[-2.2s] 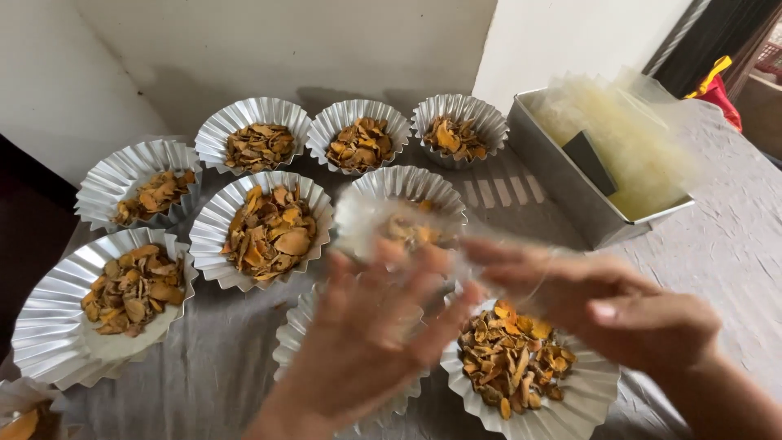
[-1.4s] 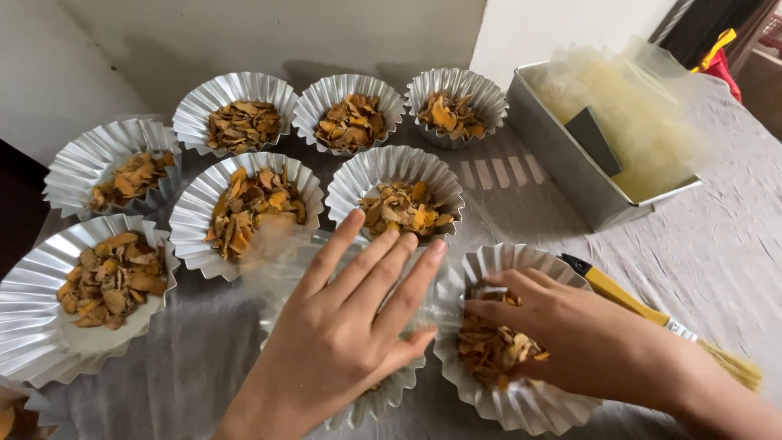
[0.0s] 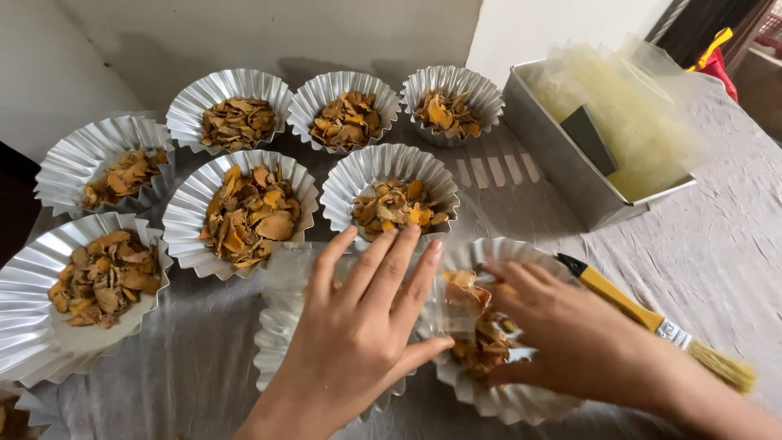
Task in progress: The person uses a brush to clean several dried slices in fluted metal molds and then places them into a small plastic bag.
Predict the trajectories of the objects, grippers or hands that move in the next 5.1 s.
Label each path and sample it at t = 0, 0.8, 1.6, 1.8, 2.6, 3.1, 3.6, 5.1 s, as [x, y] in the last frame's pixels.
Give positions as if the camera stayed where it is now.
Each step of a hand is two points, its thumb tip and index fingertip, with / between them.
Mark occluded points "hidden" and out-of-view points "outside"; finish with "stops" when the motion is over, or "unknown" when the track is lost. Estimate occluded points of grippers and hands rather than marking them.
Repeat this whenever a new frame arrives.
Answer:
small clear plastic zip bag: [373, 293] [406, 312] [416, 311] [419, 312] [425, 316] [431, 315] [424, 316] [425, 317]
bunch of dried orange slices: [479, 324] [492, 335] [463, 306] [469, 318] [499, 338] [475, 325] [454, 312] [458, 315]
left hand: [453, 342]/[436, 242] [488, 348]/[444, 245] [460, 344]/[419, 236] [463, 351]/[425, 238] [484, 358]/[434, 243] [472, 359]/[434, 243] [472, 360]/[428, 247] [468, 352]/[421, 245]
right hand: [487, 384]/[484, 300] [502, 313]/[472, 252] [466, 362]/[460, 351] [503, 340]/[500, 357] [549, 280]/[515, 276] [491, 359]/[483, 327] [465, 364]/[458, 309] [508, 373]/[469, 308]

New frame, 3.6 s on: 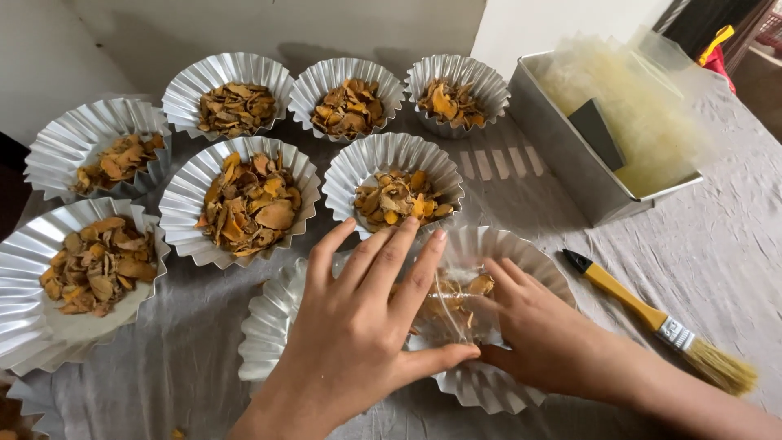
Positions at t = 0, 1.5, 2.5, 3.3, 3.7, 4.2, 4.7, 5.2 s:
bunch of dried orange slices: [458, 303] [464, 307] [444, 301] [467, 303] [465, 306] [460, 308] [436, 287] [424, 284]
left hand: [481, 350]/[439, 236] [477, 343]/[432, 234] [475, 339]/[427, 233] [486, 356]/[444, 246] [493, 354]/[453, 248] [495, 363]/[449, 250] [474, 341]/[434, 231] [476, 342]/[431, 233]
right hand: [468, 355]/[461, 301] [512, 364]/[474, 299] [444, 373]/[414, 327] [513, 293]/[498, 287] [495, 296]/[495, 262] [564, 247]/[534, 245] [496, 313]/[487, 297] [472, 337]/[492, 335]

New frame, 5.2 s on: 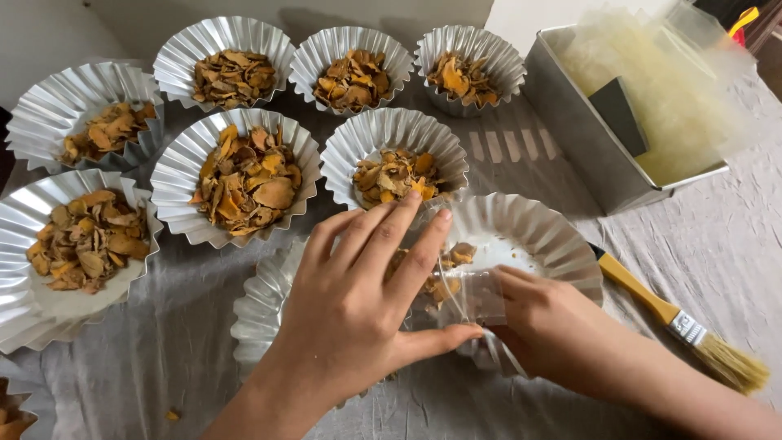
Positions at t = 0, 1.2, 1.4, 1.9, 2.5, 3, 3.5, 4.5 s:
small clear plastic zip bag: [440, 284] [453, 295] [464, 295] [459, 301] [454, 307] [436, 268] [420, 249] [448, 278]
bunch of dried orange slices: [437, 271] [465, 290] [464, 295] [475, 300] [468, 307] [454, 269] [423, 260] [442, 281]
left hand: [488, 332]/[445, 217] [512, 353]/[480, 243] [514, 351]/[485, 245] [507, 370]/[473, 242] [507, 386]/[465, 243] [485, 343]/[435, 210] [460, 325]/[409, 184] [499, 355]/[450, 228]
right hand: [478, 324]/[499, 323] [511, 290]/[520, 274] [510, 283]/[515, 266] [611, 245]/[562, 252] [571, 295]/[555, 256] [523, 291]/[502, 259] [477, 314]/[474, 329] [508, 292]/[499, 253]

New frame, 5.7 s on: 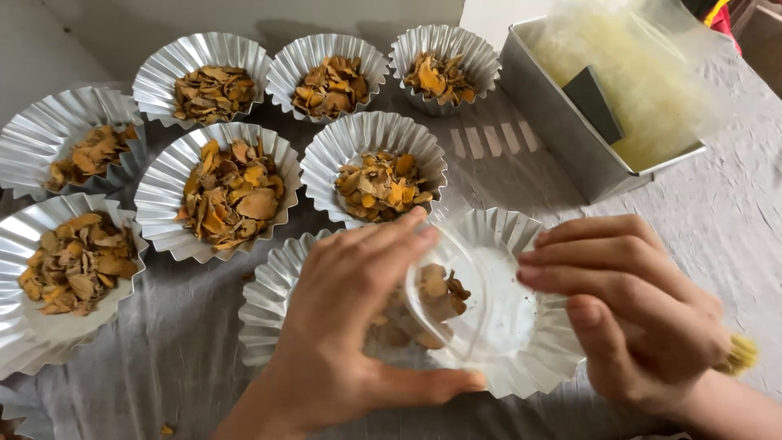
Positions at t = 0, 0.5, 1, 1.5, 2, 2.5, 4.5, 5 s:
small clear plastic zip bag: [428, 299] [410, 349] [459, 356] [473, 365] [509, 385] [572, 270] [680, 218] [680, 218]
bunch of dried orange slices: [422, 306] [395, 369] [423, 411] [436, 419] [511, 352] [556, 312] [715, 220] [715, 220]
fluted metal mold with crumbs: [318, 312] [318, 312] [318, 312] [318, 312] [318, 312] [318, 312] [318, 312] [418, 310]
left hand: [469, 395]/[429, 237] [345, 433]/[460, 266] [462, 344]/[462, 317] [463, 359]/[463, 360] [488, 394]/[494, 390] [336, 249]/[383, 265] [337, 321]/[400, 296] [365, 295]/[374, 275]
right hand: [581, 300]/[531, 276] [527, 351]/[500, 263] [513, 354]/[519, 328] [517, 374]/[528, 385] [515, 407]/[509, 397] [632, 228]/[601, 235] unknown

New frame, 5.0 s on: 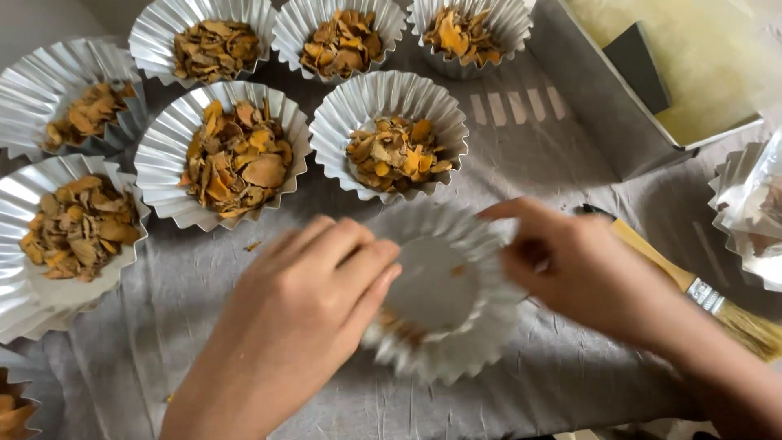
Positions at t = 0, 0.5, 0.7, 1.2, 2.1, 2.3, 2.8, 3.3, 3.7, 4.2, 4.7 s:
fluted metal mold with crumbs: [434, 291] [547, 221] [549, 231] [560, 221] [551, 235] [551, 235] [551, 235] [551, 235] [551, 235] [551, 235] [557, 272]
fluted metal mold with slices: [389, 137] [389, 137] [394, 152] [385, 208] [370, 248] [375, 283] stops
left hand: [380, 275]/[391, 254] [370, 239]/[378, 184] [374, 245]/[379, 197] [381, 311]/[379, 271] [376, 252]/[354, 237] [376, 251]/[354, 233] [374, 248]/[357, 234] [371, 255]/[353, 242] [370, 261]/[352, 244] [372, 267]/[357, 244] [390, 304]/[379, 231]
right hand: [505, 257]/[484, 223] [598, 194]/[612, 156] [598, 203]/[598, 168] [614, 179]/[615, 154] [513, 290]/[508, 289] [523, 267]/[497, 269] [555, 236]/[541, 235] [539, 242]/[531, 243] [572, 232]/[522, 219] [528, 264]/[530, 236] [537, 305]/[516, 311]

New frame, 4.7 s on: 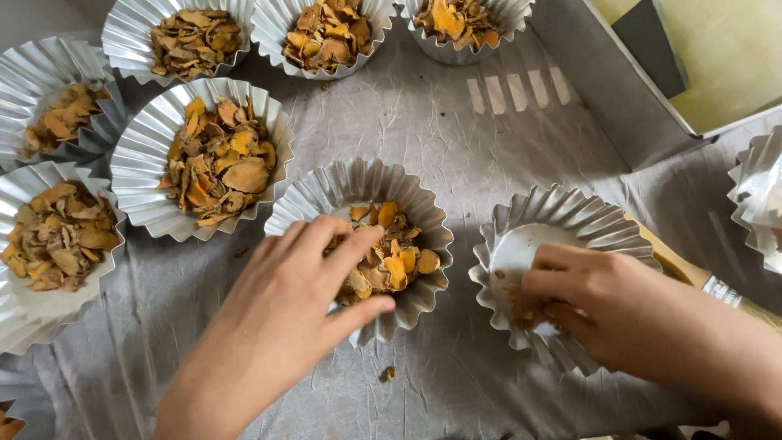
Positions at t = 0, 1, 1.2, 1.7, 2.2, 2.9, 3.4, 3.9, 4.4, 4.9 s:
fluted metal mold with crumbs: [562, 276] [558, 207] stops
yellow-handled paintbrush: [703, 281] [703, 281] [703, 281] [703, 281] [703, 281] [703, 281] [703, 281] [696, 301] [678, 315] hidden
single dried slice: hidden hidden hidden hidden hidden hidden hidden [373, 241] [377, 246] [412, 255]
left hand: [387, 307]/[374, 230] [375, 315]/[376, 257] [373, 315]/[376, 255] [370, 315]/[375, 257] [349, 310]/[378, 261] [355, 287]/[371, 257] [359, 289]/[369, 275] [358, 277]/[375, 248] [369, 273]/[386, 236] [415, 280]/[414, 229]
right hand: [543, 303]/[520, 310] [545, 225]/[555, 233] [552, 217]/[558, 230] [566, 204]/[528, 212] [712, 140]/[562, 257] [663, 206]/[668, 216] [653, 255]/[655, 229] [637, 280]/[648, 243] unknown

